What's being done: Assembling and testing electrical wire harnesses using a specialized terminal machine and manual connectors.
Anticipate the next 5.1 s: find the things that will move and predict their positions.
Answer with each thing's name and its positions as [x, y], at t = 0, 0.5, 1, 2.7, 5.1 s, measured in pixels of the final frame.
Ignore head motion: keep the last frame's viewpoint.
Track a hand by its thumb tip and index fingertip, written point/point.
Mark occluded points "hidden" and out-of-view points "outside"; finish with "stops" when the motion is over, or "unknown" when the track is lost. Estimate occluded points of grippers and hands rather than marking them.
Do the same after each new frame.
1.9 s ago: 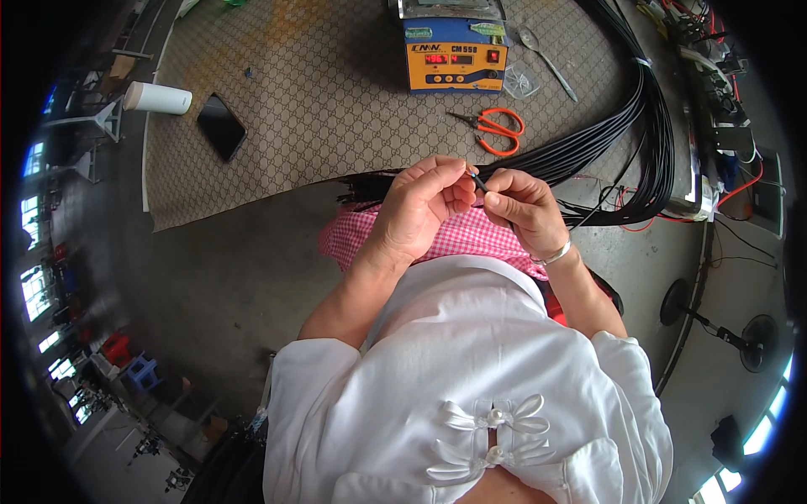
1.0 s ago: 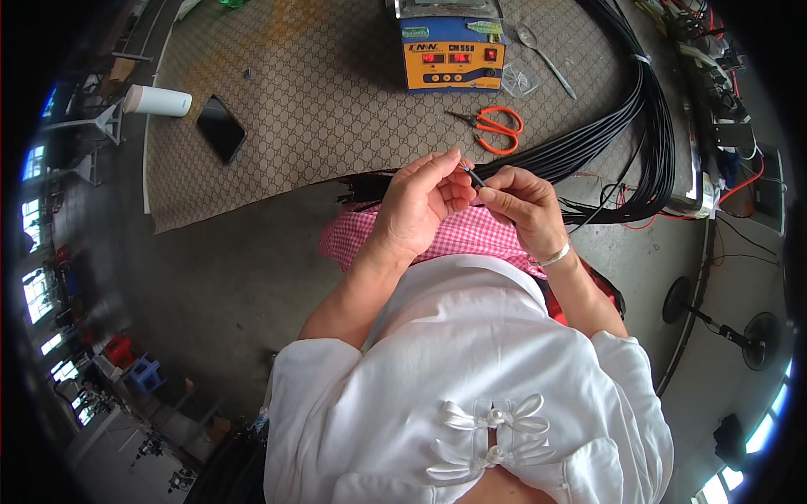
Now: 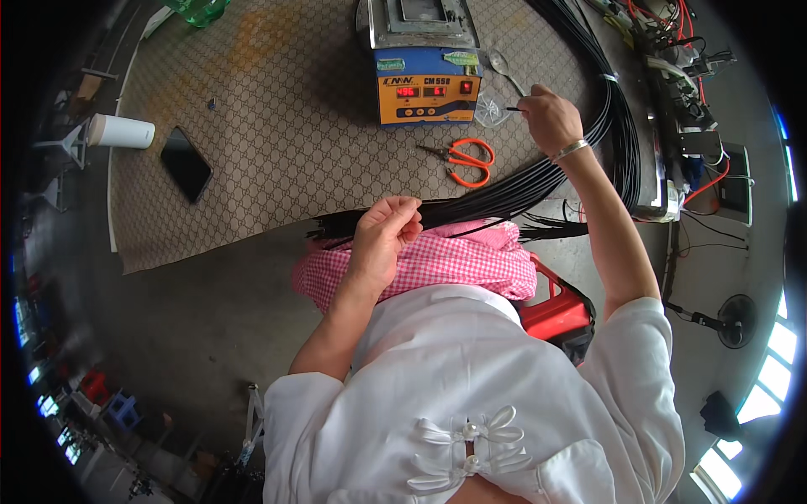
black cable with stripped end: [516, 110] [509, 110] [488, 26] [447, 12] [435, 16]
left hand: [409, 202]/[415, 203] [408, 206]/[411, 208] [398, 202]/[404, 205] [390, 200]/[395, 204] unknown
right hand: [530, 107]/[526, 108] [521, 103]/[520, 104] [501, 19]/[498, 19] outside/[460, 1] [444, 1]/[445, 0]

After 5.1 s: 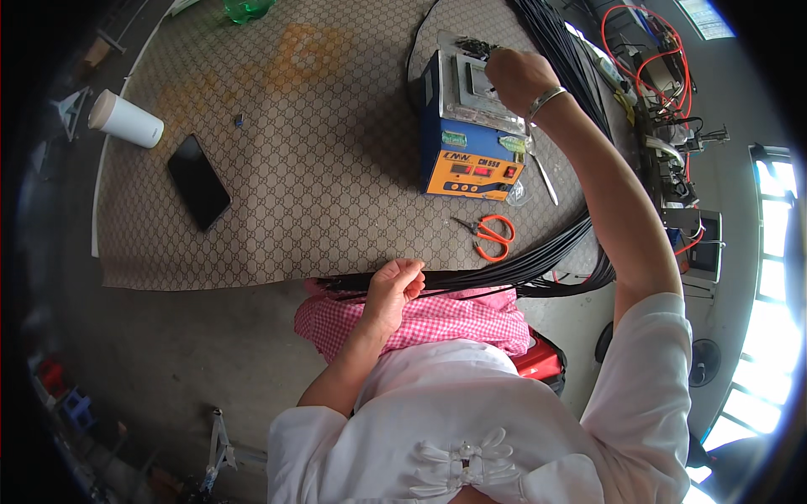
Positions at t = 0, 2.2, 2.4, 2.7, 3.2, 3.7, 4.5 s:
black cable with stripped end: [493, 89] [498, 92] [498, 91] [504, 90] [524, 200] [524, 252] [530, 125]
right hand: [506, 77]/[506, 76] [516, 82]/[511, 83] [516, 81]/[511, 81] [519, 89]/[514, 83] [532, 212]/[525, 201] [529, 262]/[526, 251] [541, 135]/[541, 129]

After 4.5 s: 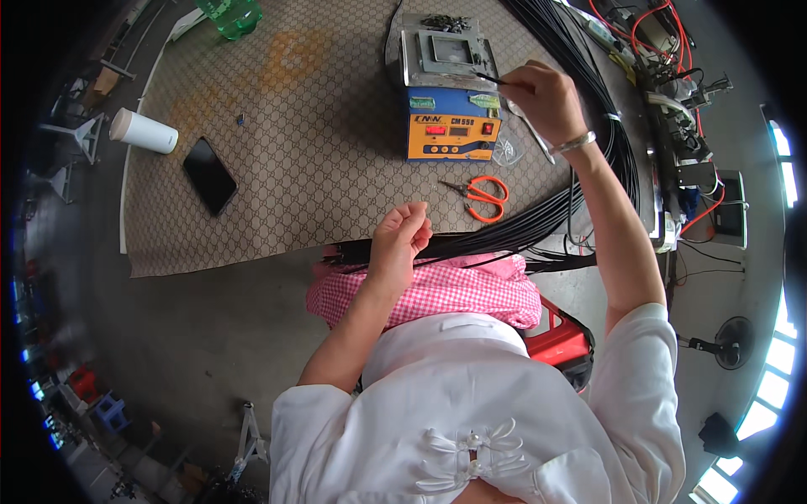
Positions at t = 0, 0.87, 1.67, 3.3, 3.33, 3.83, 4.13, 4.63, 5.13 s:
black cable with stripped end: [494, 79] [474, 60] [505, 111] hidden hidden hidden hidden hidden hidden
black cable with stripped end: [489, 261] [489, 261] [489, 261] [489, 261] [489, 261] [489, 261] [478, 259] [490, 258] [471, 263]
left hand: [420, 209]/[426, 207] [408, 209]/[412, 208] [424, 213]/[428, 212] [492, 237]/[488, 218] [499, 236]/[494, 210] [427, 267]/[424, 264] [469, 266]/[467, 255] [432, 275]/[435, 258] [447, 286]/[435, 285]
right hand: [507, 87]/[506, 82] [487, 51]/[482, 54] [510, 122]/[509, 113] [601, 161]/[599, 170] [607, 158]/[606, 166] [611, 192]/[611, 191] [495, 265]/[489, 253] [521, 263]/[515, 257] [495, 279]/[487, 270]

